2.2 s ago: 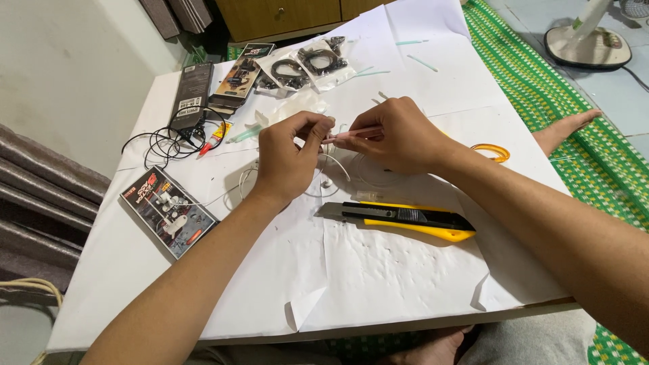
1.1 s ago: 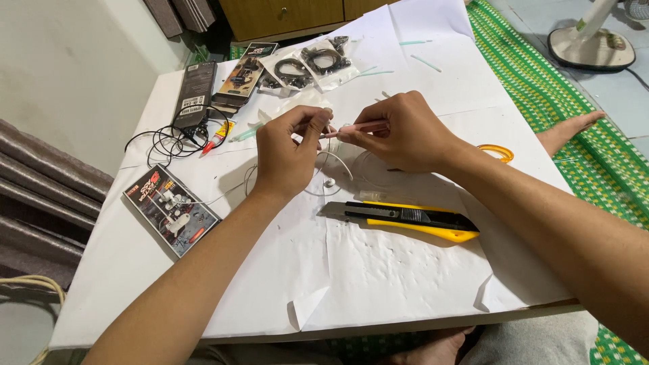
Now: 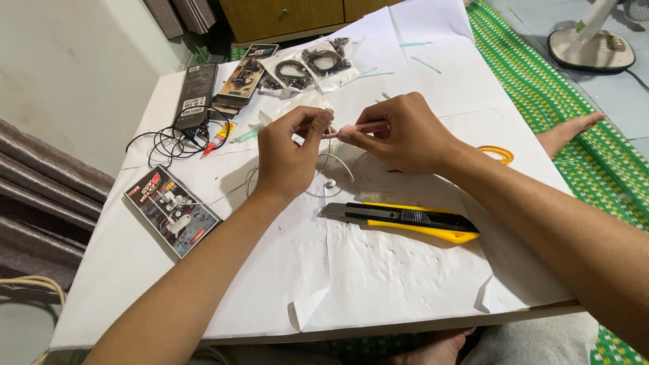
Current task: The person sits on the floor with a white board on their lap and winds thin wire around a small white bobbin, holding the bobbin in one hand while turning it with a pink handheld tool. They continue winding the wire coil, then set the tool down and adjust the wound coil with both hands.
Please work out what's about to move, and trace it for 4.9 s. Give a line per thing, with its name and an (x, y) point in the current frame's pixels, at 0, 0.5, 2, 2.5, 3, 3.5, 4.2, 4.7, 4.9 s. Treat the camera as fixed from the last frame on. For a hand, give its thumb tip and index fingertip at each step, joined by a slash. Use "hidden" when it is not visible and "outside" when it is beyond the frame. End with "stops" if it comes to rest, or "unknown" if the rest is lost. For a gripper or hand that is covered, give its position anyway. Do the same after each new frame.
left hand: (328, 110)/(333, 120) (336, 118)/(335, 121) (336, 120)/(339, 126) (335, 120)/(340, 129) (335, 124)/(340, 130) (338, 125)/(337, 127) (338, 120)/(335, 135) (329, 118)/(337, 135) (330, 119)/(339, 134)

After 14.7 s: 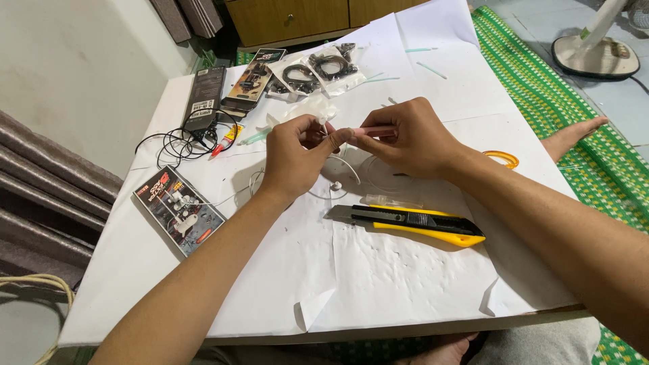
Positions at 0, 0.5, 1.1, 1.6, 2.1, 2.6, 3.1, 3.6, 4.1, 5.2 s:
pink handheld tool: (375, 131) (375, 131) (375, 131) (376, 122) (377, 119) (374, 119) (377, 119) (376, 122) (367, 119) (368, 123)
left hand: (352, 131)/(336, 139) (352, 129)/(341, 138) (351, 129)/(340, 139) (330, 122)/(337, 130) (329, 128)/(342, 136) (325, 127)/(342, 139) (325, 124)/(341, 139) (327, 122)/(340, 140) (330, 120)/(340, 140) (327, 132)/(340, 147)
right hand: (356, 135)/(359, 142) (356, 137)/(358, 143) (356, 136)/(359, 143) (358, 125)/(367, 133) (354, 123)/(362, 132) (351, 121)/(361, 130) (359, 123)/(369, 135) (359, 133)/(364, 132) (356, 125)/(362, 118) (359, 129)/(362, 127)

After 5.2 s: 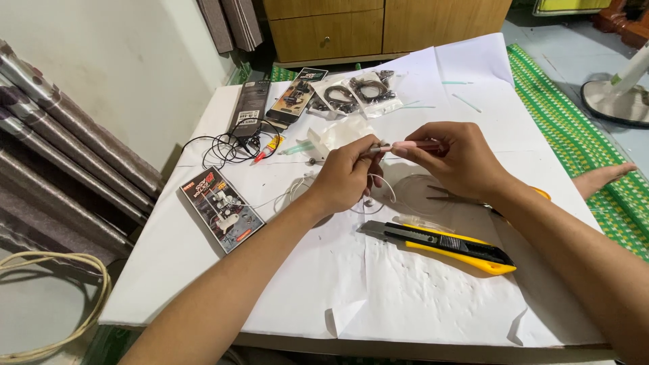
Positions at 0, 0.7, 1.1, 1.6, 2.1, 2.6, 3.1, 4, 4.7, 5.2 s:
pink handheld tool: (410, 146) (408, 146) (415, 145) (416, 143) (412, 141) (416, 138) (422, 131) (420, 129) (397, 148) (399, 145)
left hand: (370, 151)/(382, 165) (379, 146)/(387, 164) (372, 143)/(381, 161) (373, 142)/(382, 161) (376, 148)/(386, 162) (371, 154)/(388, 162) (376, 151)/(385, 167) (377, 148)/(383, 169) (376, 155)/(381, 173) (380, 148)/(377, 179)
right hand: (401, 151)/(403, 149) (402, 147)/(402, 166) (401, 148)/(407, 154) (402, 150)/(409, 151) (403, 147)/(412, 147) (404, 143)/(411, 145) (412, 132)/(416, 143) (413, 127)/(414, 147) (398, 140)/(414, 173) (403, 135)/(419, 172)

